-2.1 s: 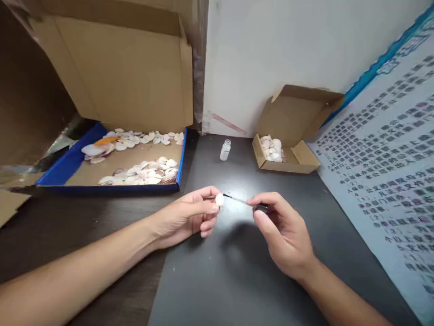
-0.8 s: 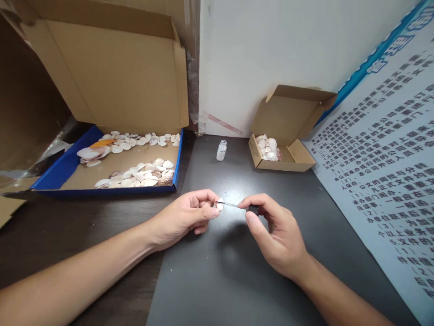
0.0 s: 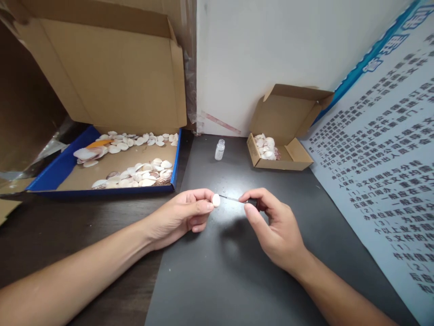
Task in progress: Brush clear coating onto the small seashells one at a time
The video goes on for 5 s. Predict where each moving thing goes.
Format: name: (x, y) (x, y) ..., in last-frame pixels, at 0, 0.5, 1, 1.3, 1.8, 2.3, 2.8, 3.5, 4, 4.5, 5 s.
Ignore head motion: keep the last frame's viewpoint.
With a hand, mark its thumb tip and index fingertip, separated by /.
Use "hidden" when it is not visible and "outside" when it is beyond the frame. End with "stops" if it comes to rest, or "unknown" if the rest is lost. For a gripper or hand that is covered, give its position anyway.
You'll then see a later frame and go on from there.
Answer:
small white seashell: (216, 200) (216, 201) (216, 201) (215, 198) (214, 196) (215, 197) (214, 197) (216, 201) (212, 192) stops
applicator brush with black cap: (241, 201) (238, 210) (238, 210) (238, 206) (238, 201) (238, 205) (237, 198) (236, 204) stops
left hand: (218, 205)/(216, 209) (220, 206)/(212, 210) (220, 206)/(212, 210) (217, 198)/(212, 207) (213, 197)/(210, 204) (217, 199)/(214, 203) (217, 199)/(213, 202) (217, 203)/(214, 207) (213, 194)/(208, 199) stops
right hand: (246, 207)/(240, 207) (244, 215)/(238, 214) (243, 215)/(237, 215) (241, 212)/(236, 211) (243, 208)/(239, 209) (243, 211)/(237, 209) (243, 205)/(238, 204) (245, 206)/(238, 205) (240, 211)/(235, 209) (239, 212)/(235, 210) (237, 212)/(232, 208)

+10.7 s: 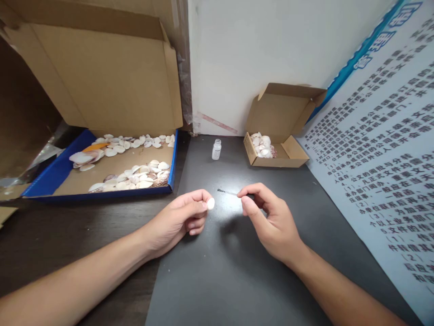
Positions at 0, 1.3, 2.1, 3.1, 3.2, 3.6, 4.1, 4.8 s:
applicator brush with black cap: (238, 195) (234, 210) (232, 205) (231, 208) (233, 205) (228, 211) (226, 214) (230, 206)
left hand: (212, 204)/(208, 210) (217, 209)/(211, 215) (211, 202)/(205, 206) (210, 201)/(207, 205) (209, 201)/(205, 205) stops
right hand: (243, 202)/(239, 205) (240, 206)/(239, 213) (236, 212)/(236, 216) (235, 214)/(232, 219) (235, 211)/(234, 218) (232, 217)/(228, 220) (230, 219)/(228, 221) (231, 214)/(228, 217)

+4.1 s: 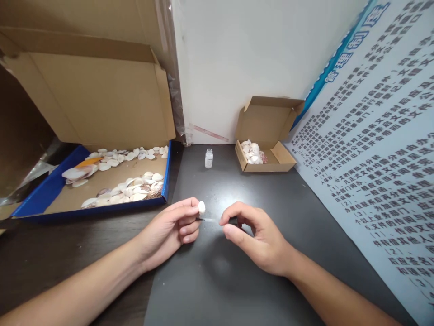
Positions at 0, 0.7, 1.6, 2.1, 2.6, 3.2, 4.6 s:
applicator brush with black cap: (219, 221) (223, 213) (225, 211) (221, 218) stops

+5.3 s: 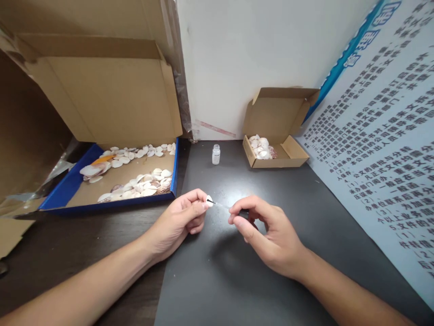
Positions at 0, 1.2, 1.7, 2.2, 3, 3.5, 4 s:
small white seashell: (209, 201) (201, 212) (201, 208) (203, 203) (204, 199) stops
applicator brush with black cap: (229, 209) (271, 235) hidden (259, 240) (225, 208) (222, 211) (222, 213)
left hand: (214, 202)/(206, 207) (201, 214)/(195, 216) (201, 212)/(198, 214) (204, 209)/(201, 208) (206, 202)/(201, 206) stops
right hand: (234, 218)/(229, 217) (265, 246)/(255, 256) unknown

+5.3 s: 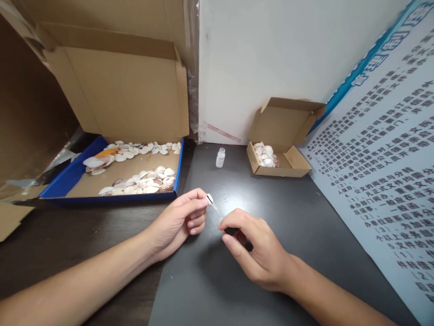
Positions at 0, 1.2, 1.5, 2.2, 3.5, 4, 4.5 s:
right hand: (226, 238)/(219, 233) (226, 230)/(219, 231) (228, 229)/(220, 231) (229, 222)/(221, 227) (230, 223)/(221, 228) (227, 225)/(219, 225) (230, 230)/(221, 231)

